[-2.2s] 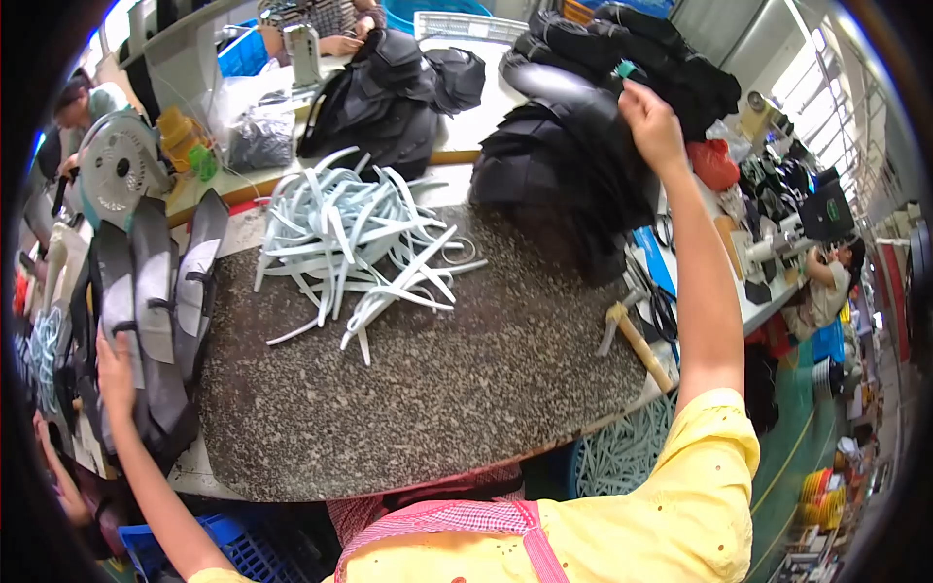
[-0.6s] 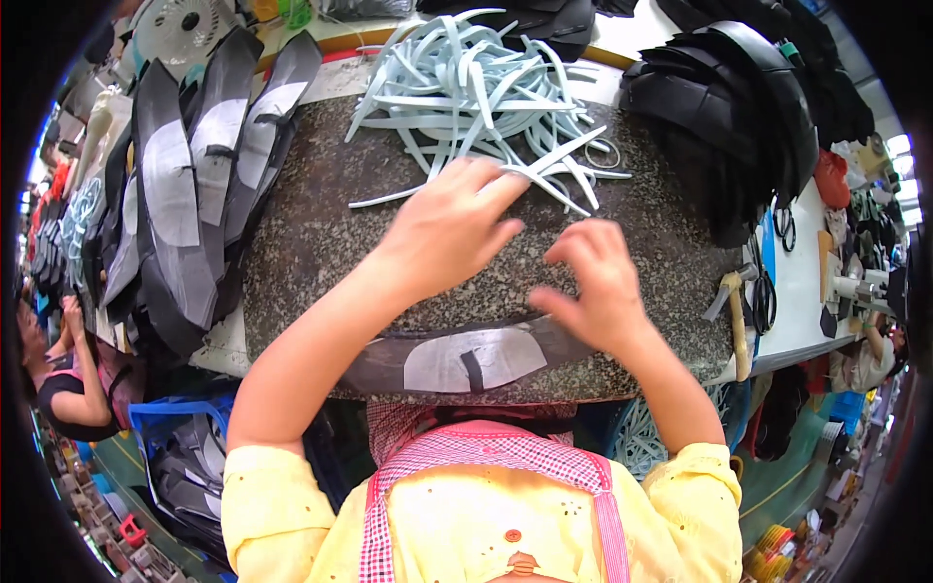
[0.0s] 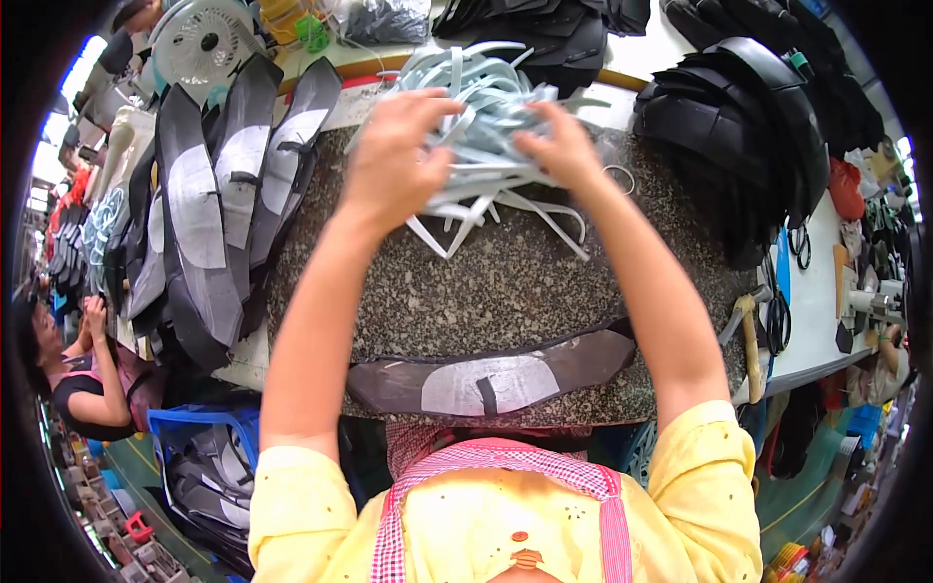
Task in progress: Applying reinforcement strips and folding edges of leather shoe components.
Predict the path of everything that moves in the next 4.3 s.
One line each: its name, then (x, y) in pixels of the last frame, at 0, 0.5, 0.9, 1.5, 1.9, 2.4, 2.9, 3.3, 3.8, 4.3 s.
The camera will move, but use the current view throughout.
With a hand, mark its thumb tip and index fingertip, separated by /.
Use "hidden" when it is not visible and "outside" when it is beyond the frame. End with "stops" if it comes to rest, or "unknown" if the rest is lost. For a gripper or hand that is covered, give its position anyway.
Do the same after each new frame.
pale blue reinforcement strip: hidden (554, 137) (569, 162) (575, 196) (557, 196) (543, 212) (549, 211) (534, 204) (525, 222) (529, 217)
tangled bunch of pale blue strips: (474, 128) (421, 150) (404, 160) stops
left hand: (443, 161)/(457, 116) (473, 166)/(450, 157) (526, 179)/(520, 150) (569, 185)/(558, 178) (563, 182)/(536, 177) (546, 207)/(531, 194) (550, 228)/(528, 213) (494, 218)/(485, 216) (514, 233)/(504, 230) (500, 231)/(488, 230)
right hand: (513, 145)/(527, 108) (564, 159)/(556, 130) (596, 202)/(576, 182) (610, 227)/(589, 214) (600, 233)/(577, 222) (532, 222)/(552, 203) (561, 209)/(547, 221) (563, 196)/(555, 202) (526, 219)/(532, 228) (553, 214)/(547, 219)

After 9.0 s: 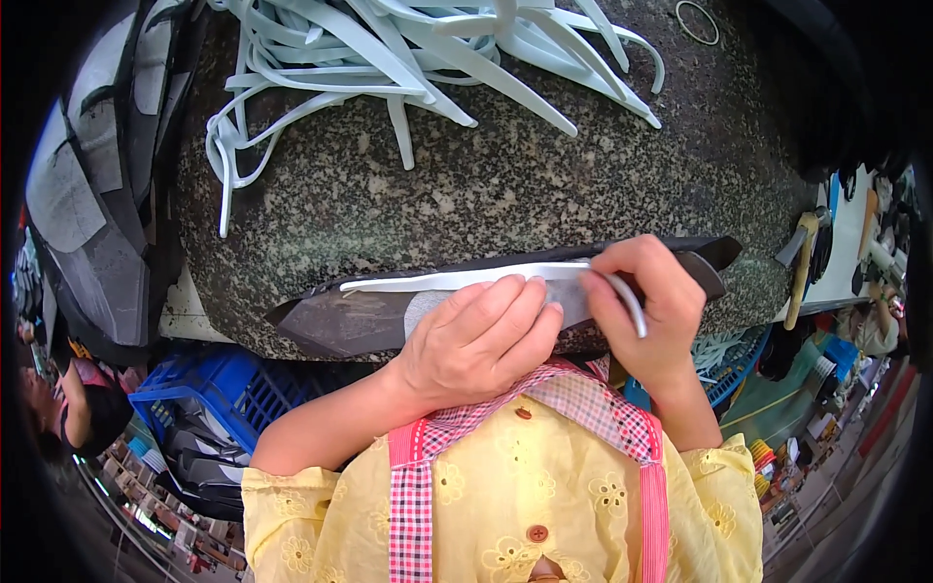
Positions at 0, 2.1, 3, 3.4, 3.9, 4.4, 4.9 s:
black leather shoe piece with grey patch and tab: (510, 303) (586, 341) (508, 265) (504, 273) (504, 277) stops
pale blue reinforcement strip: (510, 273) hidden (527, 264) (527, 264) hidden hidden hidden
left hand: (535, 338)/(552, 307) (645, 298)/(547, 306) (488, 204)/(496, 153) (500, 265)/(508, 232) (483, 326)/(484, 315) (478, 330)/(477, 304) (538, 312)/(543, 284)
right hand: (590, 274)/(600, 269) (638, 268)/(677, 225) (532, 337)/(525, 305) (521, 336)/(519, 310) (519, 337)/(506, 311) (539, 340)/(541, 324) (619, 290)/(623, 261)

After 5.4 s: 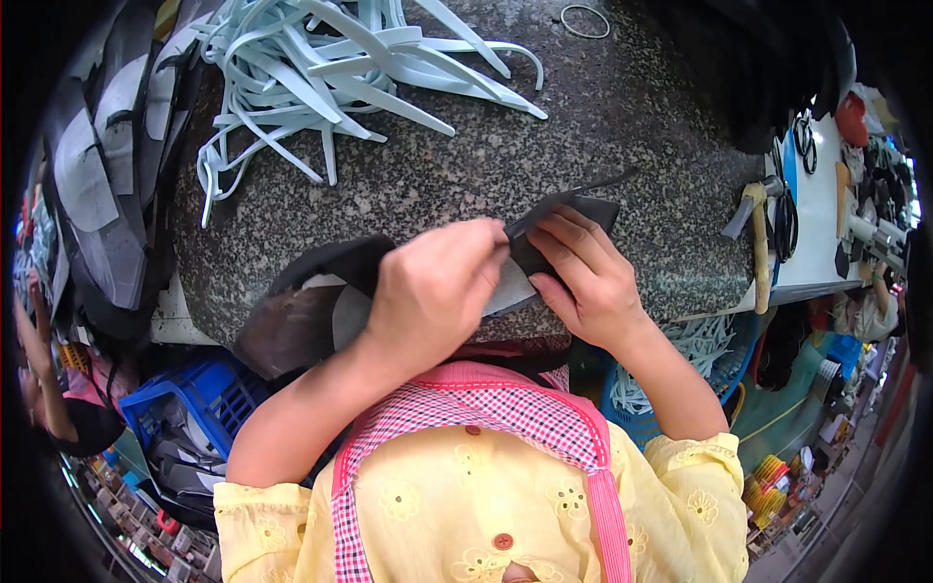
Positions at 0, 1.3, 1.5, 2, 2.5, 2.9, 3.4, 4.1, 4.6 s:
black leather shoe piece with grey patch and tab: (459, 284) (460, 273) (456, 270) (460, 267) (454, 274) (451, 270) (437, 281) (479, 282) (468, 290)
left hand: (496, 258)/(491, 241) (526, 291)/(534, 269) (527, 291)/(535, 271) (529, 290)/(537, 270) (513, 318)/(529, 275) (484, 340)/(505, 307) (344, 283)/(263, 172) (331, 306)/(341, 285) (332, 322)/(345, 295)
right hand: (540, 279)/(540, 240) (579, 216)/(595, 214) (586, 209)/(599, 207) (573, 210)/(587, 203) (540, 290)/(528, 242) (513, 294)/(507, 240) (492, 338)/(461, 268) (446, 318)/(393, 284) (432, 331)/(380, 295)

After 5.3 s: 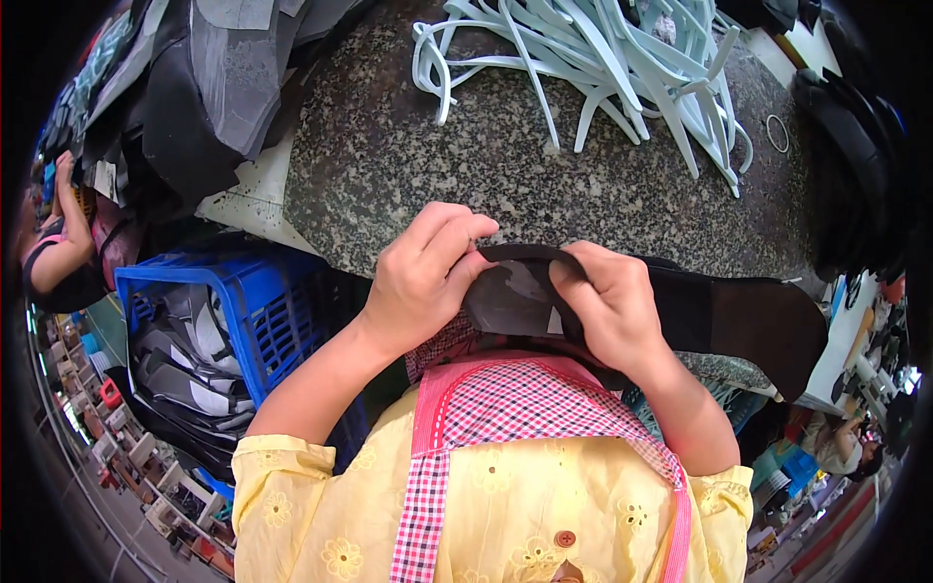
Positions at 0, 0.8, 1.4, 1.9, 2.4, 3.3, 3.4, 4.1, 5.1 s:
black leather shoe piece with grey patch and tab: (634, 299) (628, 297) (619, 306) (606, 268) (598, 273) (676, 392) (678, 366) hidden hidden
black leather shoe piece with grey patch: (233, 12) (233, 12) (233, 12) (233, 12) (233, 12) (233, 12) (233, 12) outside (598, 345)
left hand: (474, 256)/(485, 227) (489, 255)/(491, 228) (479, 327)/(492, 274) (565, 331)/(586, 292) (578, 301)/(572, 290) (682, 396)/(670, 375) (694, 356)/(680, 345) outside (529, 339)/(574, 280)
right hand: (553, 272)/(539, 263) (559, 250)/(558, 262) (537, 315)/(532, 256) (594, 318)/(605, 283) (607, 332)/(615, 315) (710, 340)/(707, 341) (716, 300)/(706, 311) unknown

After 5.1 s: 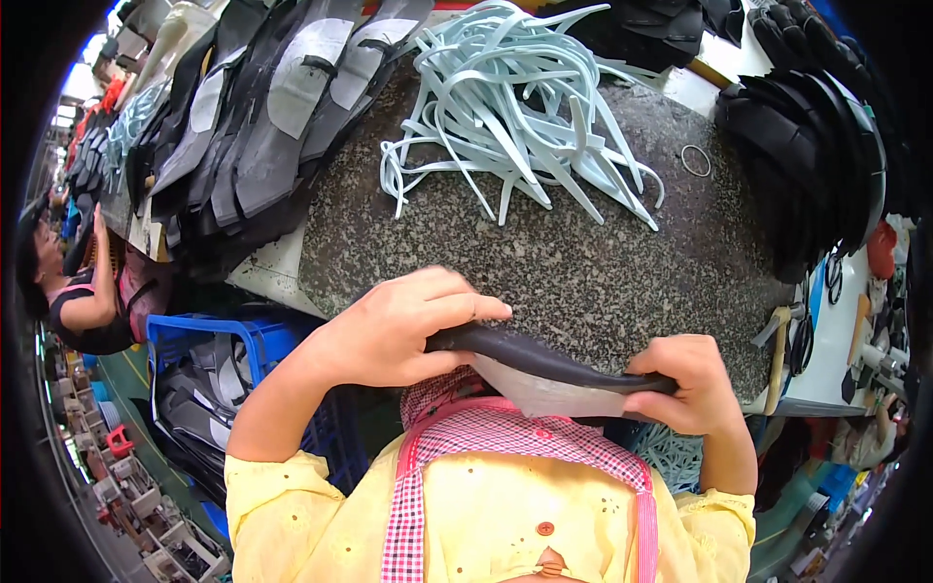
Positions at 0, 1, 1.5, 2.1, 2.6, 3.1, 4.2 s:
black leather shoe piece with grey patch: (547, 379) (529, 332) stops
pale blue reinforcement strip: hidden (402, 29) (440, 68) (611, 272) (562, 333) (553, 340) (514, 314)
left hand: (469, 366)/(497, 318) (405, 23)/(402, 16) (430, 91)/(421, 93) (465, 208)/(517, 220) (470, 324)/(483, 313) (457, 322)/(455, 306) (457, 337)/(468, 311)
right hand: (621, 414)/(637, 380) (596, 313)/(607, 287) (477, 244)/(504, 133) (555, 269)/(539, 259) (530, 335)/(533, 320) (522, 334)/(526, 327) (500, 303)/(504, 300)

